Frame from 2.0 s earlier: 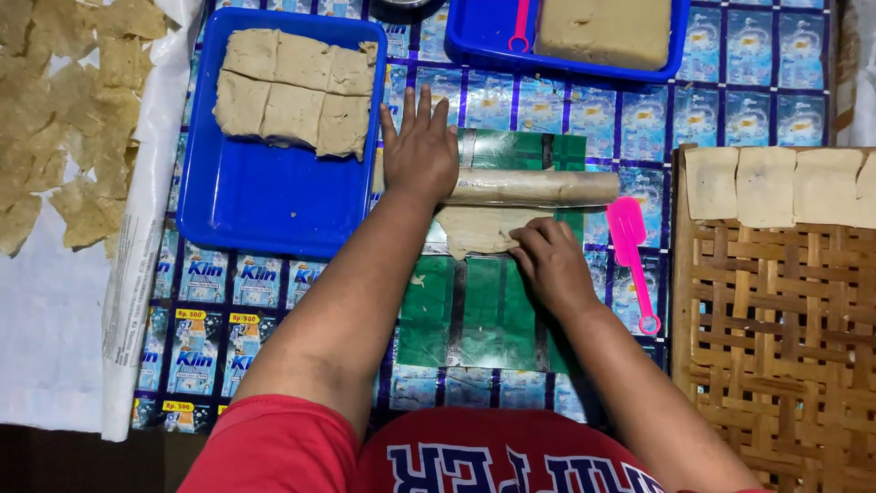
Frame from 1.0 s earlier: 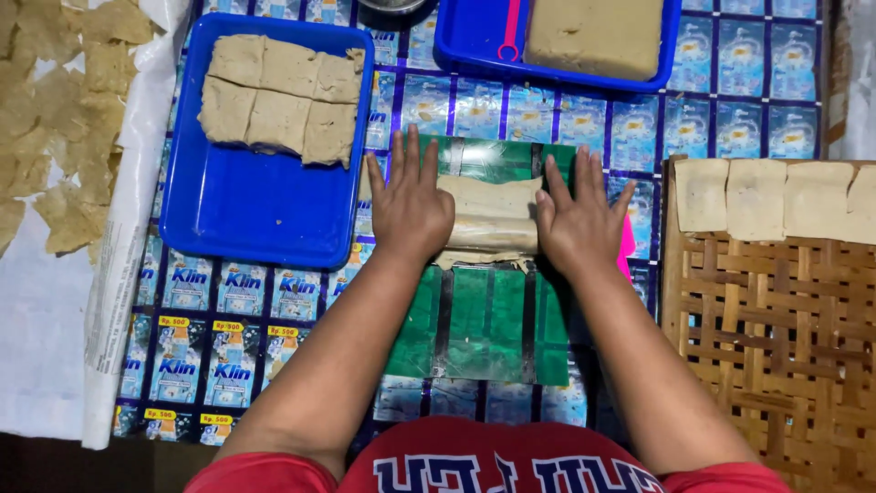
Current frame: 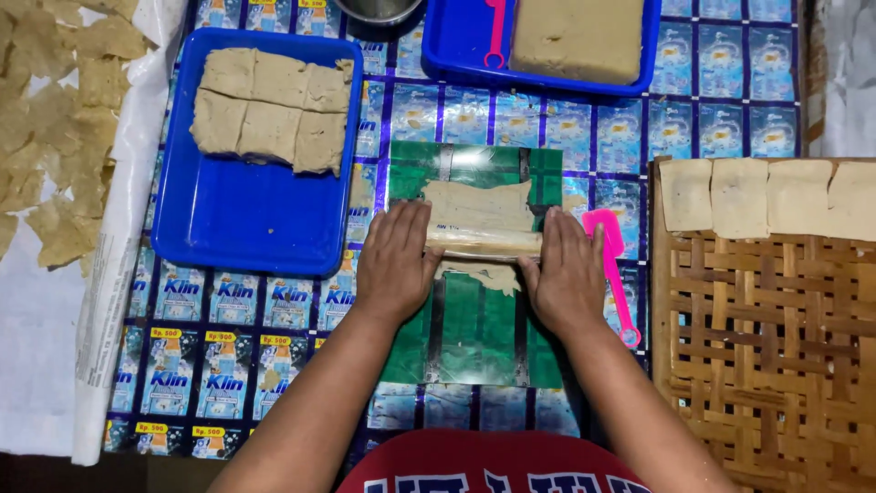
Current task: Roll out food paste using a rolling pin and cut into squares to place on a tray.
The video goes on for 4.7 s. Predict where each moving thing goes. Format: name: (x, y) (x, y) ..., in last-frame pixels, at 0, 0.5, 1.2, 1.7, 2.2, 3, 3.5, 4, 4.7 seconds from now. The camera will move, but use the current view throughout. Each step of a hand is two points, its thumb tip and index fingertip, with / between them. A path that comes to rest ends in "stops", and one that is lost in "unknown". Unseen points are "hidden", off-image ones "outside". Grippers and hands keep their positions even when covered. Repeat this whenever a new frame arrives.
plastic-wrapped rolling pin: (485, 242) (486, 202) (482, 238) (498, 256) (415, 187) (408, 188) (411, 183) (407, 186) (402, 185)
pink plastic spatula: (612, 267) (612, 267) (612, 267) (612, 267) (577, 283) (503, 300) (505, 245) (569, 282) (508, 287)
rolled sheet of beige paste: (480, 216) (479, 244) (477, 210) (475, 224) stops
left hand: (447, 247)/(430, 203) (443, 138)/(429, 108) (432, 234)/(423, 198) (437, 273)/(432, 234) (410, 253)/(382, 228) (395, 255)/(383, 234) (399, 254)/(387, 234) (398, 253)/(400, 235) (395, 256)/(395, 237)
right hand: (519, 256)/(547, 214) (531, 155)/(550, 120) (515, 250)/(547, 204) (601, 240)/(600, 231) (575, 260)/(596, 259) (521, 280)/(538, 271) (527, 232)/(543, 223) (581, 259)/(574, 255) (527, 258)/(515, 253)

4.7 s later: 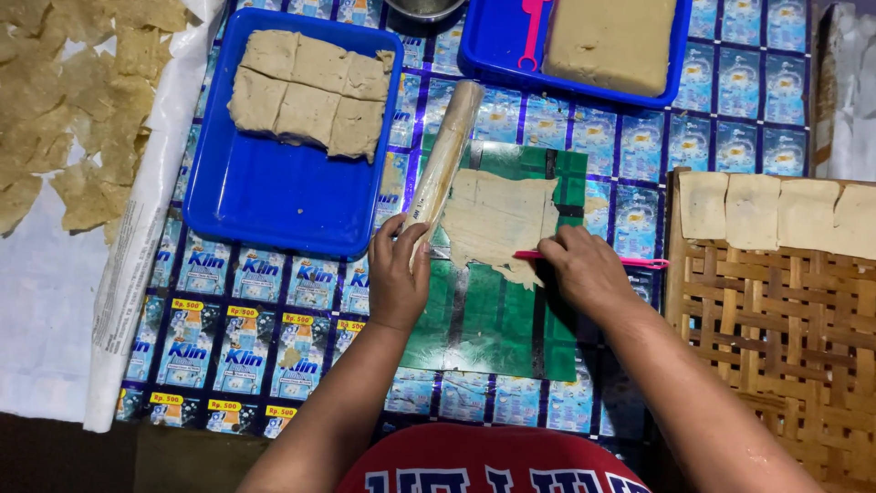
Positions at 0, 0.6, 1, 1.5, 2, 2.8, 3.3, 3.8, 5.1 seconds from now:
pink plastic spatula: (582, 259) (504, 264) (470, 328) (452, 302) (457, 247) (630, 230) (603, 217) (523, 189) (595, 240)
right hand: (552, 255)/(538, 250) (498, 255)/(498, 250) (478, 301)/(491, 295) (477, 275)/(489, 267) (483, 230)/(494, 227) (584, 217)/(594, 220) (564, 213)/(559, 213) (503, 203)/(499, 206) (580, 227)/(597, 226)

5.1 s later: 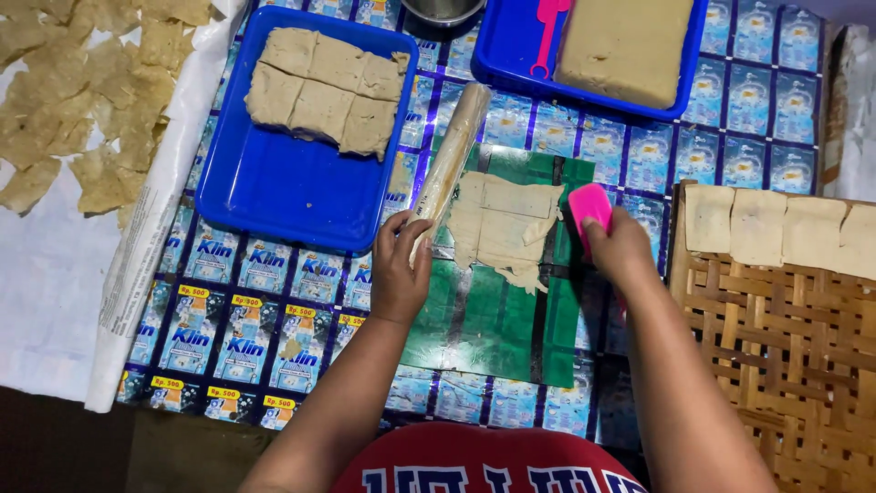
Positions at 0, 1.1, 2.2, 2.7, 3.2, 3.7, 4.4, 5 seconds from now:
pink plastic spatula: (600, 233) (569, 304) (509, 283) (553, 275) (522, 257) (547, 268) (577, 263) (577, 263)
rolled sheet of beige paste: (504, 225) (504, 225) (494, 208) (509, 188) stops
thin square of beige paste: (511, 238) (511, 238) (511, 238) (527, 241) (507, 229) (506, 235) (608, 297) outside
left hand: (426, 238)/(432, 221) (428, 242)/(433, 225) (418, 252)/(434, 237) (501, 244)/(521, 224) (495, 204)/(513, 216) (506, 206)/(499, 221) (590, 264)/(595, 260) (720, 412)/(744, 376)
right hand: (586, 228)/(603, 228) (562, 300)/(568, 313) (514, 305)/(516, 300) (550, 276)/(548, 288) (519, 272)/(526, 275) (541, 288)/(553, 279) (654, 293)/(601, 275) outside

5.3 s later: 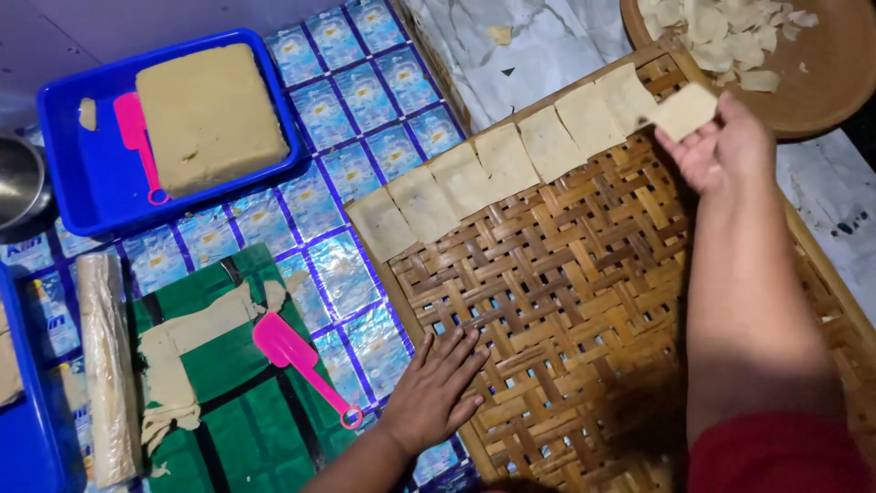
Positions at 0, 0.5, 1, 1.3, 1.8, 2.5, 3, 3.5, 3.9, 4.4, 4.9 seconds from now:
plastic-wrapped rolling pin: (108, 367) (108, 367) (108, 367) (108, 367) (108, 367) (132, 337) stops
pink plastic spatula: (302, 364) (302, 364) (302, 364) (302, 364) (302, 364) (296, 333) (253, 347) (191, 392) (203, 355) (295, 277) (222, 287)
rolled sheet of beige paste: (178, 338) (178, 338) (178, 338) (178, 338) (178, 338) (178, 338) (178, 338) (185, 327) (211, 306) (227, 298) (233, 304)
thin square of beige paste: (683, 111) (693, 68) (695, 73) (690, 77) (679, 92) hidden hidden hidden hidden hidden hidden
left hand: (479, 398)/(485, 348) (485, 385)/(496, 342) (491, 386)/(498, 344) (491, 384)/(498, 342) (461, 379)/(466, 348) (170, 414)/(160, 387) (185, 411)/(161, 397) (166, 423)/(150, 395) (171, 422)/(157, 393) (224, 338)/(200, 301) (219, 314)/(207, 290)
right hand: (732, 103)/(709, 102) (735, 77)/(717, 69) (736, 80)/(725, 78) (732, 87)/(718, 92) (488, 260)/(494, 256) (327, 351)/(307, 329) (287, 349)/(280, 337) (236, 386)/(221, 377) (245, 352)/(235, 335) (313, 284)/(326, 262) (266, 294)/(267, 273)

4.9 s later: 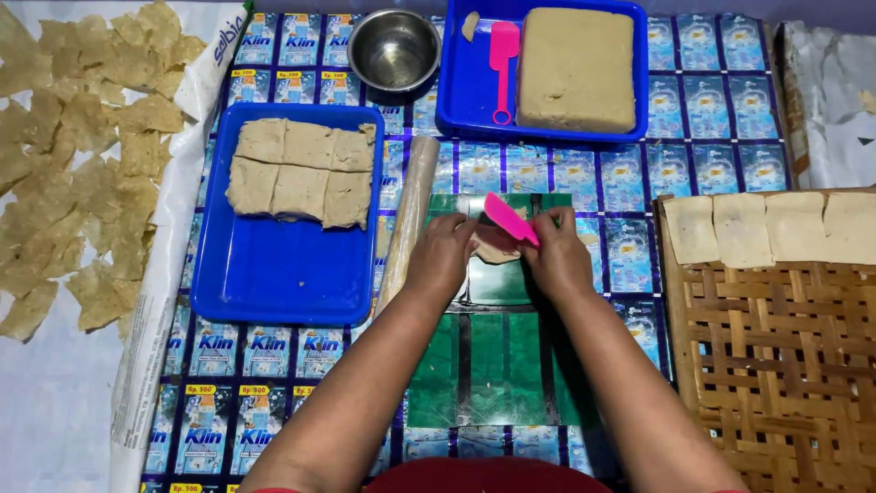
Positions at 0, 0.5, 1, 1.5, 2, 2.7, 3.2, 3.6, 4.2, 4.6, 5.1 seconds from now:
plastic-wrapped rolling pin: (408, 226) (408, 226) (403, 244) (414, 240) (499, 244) (494, 248) (490, 257) (491, 264) (485, 263) (489, 269) (507, 284)
pink plastic spatula: (524, 230) (519, 240) (561, 279) (623, 272) stops
rolled sheet of beige paste: (497, 245) (495, 253) (499, 249) (482, 247) (514, 257) (512, 269) (508, 278) (509, 286) (488, 247) (497, 296) (520, 269)
left hand: (475, 247)/(475, 222) (468, 254)/(467, 246) (444, 275)/(458, 250) (419, 281)/(394, 234) (476, 273)/(494, 226) (461, 208)/(450, 231) (457, 219)/(444, 235) (444, 220)/(433, 191) (442, 237)/(433, 205) (449, 227)/(438, 196) (513, 211)/(508, 172)
right hand: (521, 249)/(533, 231) (532, 254)/(529, 235) (569, 284)/(552, 260) (500, 253)/(508, 221) (522, 226)/(533, 210) (527, 218)/(543, 233) (529, 234)/(542, 242) (530, 223)/(537, 187) (524, 242)/(524, 205) (524, 235)/(524, 200) (511, 318)/(549, 273)

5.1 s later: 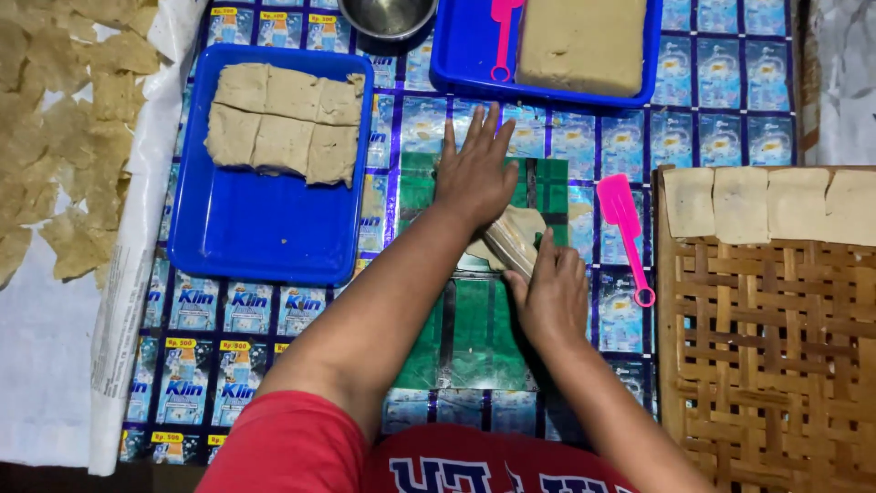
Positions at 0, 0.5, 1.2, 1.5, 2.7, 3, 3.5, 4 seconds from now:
plastic-wrapped rolling pin: (504, 242) (485, 245) (483, 216) (488, 214) (479, 231) (477, 346) (457, 336) (467, 336)
rolled sheet of beige paste: (517, 226) (514, 223) (489, 249) (485, 250) (488, 266) (469, 247) (494, 247) (487, 245)
left hand: (513, 166)/(509, 124) (462, 191)/(463, 155) (452, 172)/(448, 147) (443, 185)/(443, 145) (436, 248)/(437, 210) (426, 338)/(435, 306) stops
right hand: (505, 276)/(547, 232) (496, 284)/(514, 241) (530, 250)/(523, 209) (528, 178)/(534, 150) (525, 254)/(519, 211) (495, 298)/(498, 293) (419, 263)/(426, 251) (445, 254)/(452, 248)

